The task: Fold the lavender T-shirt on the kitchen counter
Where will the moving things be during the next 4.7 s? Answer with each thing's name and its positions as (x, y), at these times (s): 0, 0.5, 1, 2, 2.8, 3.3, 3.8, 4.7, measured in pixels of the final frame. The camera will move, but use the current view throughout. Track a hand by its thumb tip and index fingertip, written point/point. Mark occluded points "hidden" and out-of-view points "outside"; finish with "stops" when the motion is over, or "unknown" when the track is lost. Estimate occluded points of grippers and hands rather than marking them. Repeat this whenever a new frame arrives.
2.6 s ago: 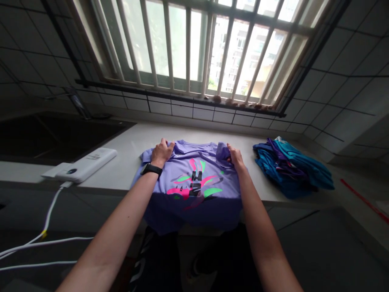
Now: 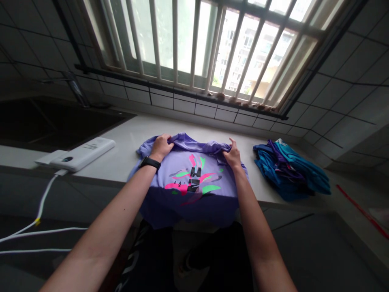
lavender T-shirt: (191, 178) (191, 181) (192, 179) (193, 180) (192, 185) (192, 190) (193, 183) (192, 174)
left hand: (172, 143)/(174, 142) (176, 145)/(177, 143) (172, 138)/(175, 137) (173, 141)/(176, 139) (172, 164)/(174, 165) (173, 172)/(179, 169) (173, 159)/(181, 157) (166, 139)/(172, 139)
right hand: (223, 152)/(224, 142) (227, 150)/(223, 151) (230, 149)/(225, 148) (229, 148)/(227, 150) (226, 160)/(226, 155) (221, 195)/(221, 183) (229, 175)/(224, 172) (230, 156)/(224, 153)

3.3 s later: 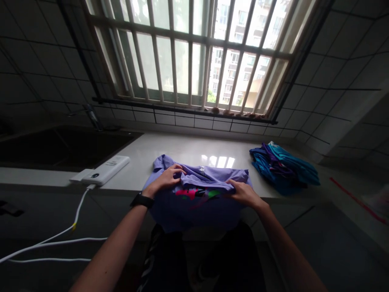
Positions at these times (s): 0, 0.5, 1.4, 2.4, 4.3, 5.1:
lavender T-shirt: (199, 193) (199, 187) (198, 179) (200, 175) (199, 174) (209, 172)
left hand: (181, 178)/(185, 176) (180, 168)/(186, 166) (173, 151)/(178, 150) (176, 166)/(180, 165) (202, 186)/(197, 187) (189, 183)/(184, 176)
right hand: (225, 195)/(224, 185) (231, 177)/(226, 175) (229, 160)/(224, 158) (233, 167)/(230, 167) (229, 159)/(225, 157) (217, 192)/(213, 191)

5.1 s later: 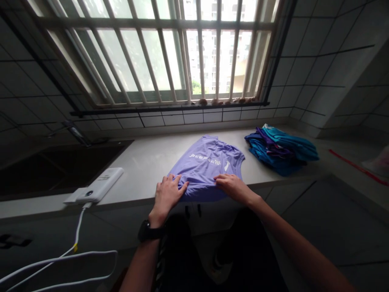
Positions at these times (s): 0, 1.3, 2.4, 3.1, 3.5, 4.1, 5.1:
lavender T-shirt: (205, 168) (212, 154) (211, 161) (211, 159) (207, 167) (205, 172) (196, 167)
left hand: (187, 183)/(181, 177) (193, 137)/(188, 138) (192, 156)/(199, 149) (198, 156)/(204, 149) (207, 169)/(201, 167) (177, 195)/(190, 186) (204, 174)/(197, 167)
right hand: (217, 186)/(213, 186) (229, 141)/(224, 140) (222, 156)/(218, 154) (220, 156)/(217, 150) (217, 155)/(211, 154) (221, 194)/(208, 190) (213, 164)/(206, 160)

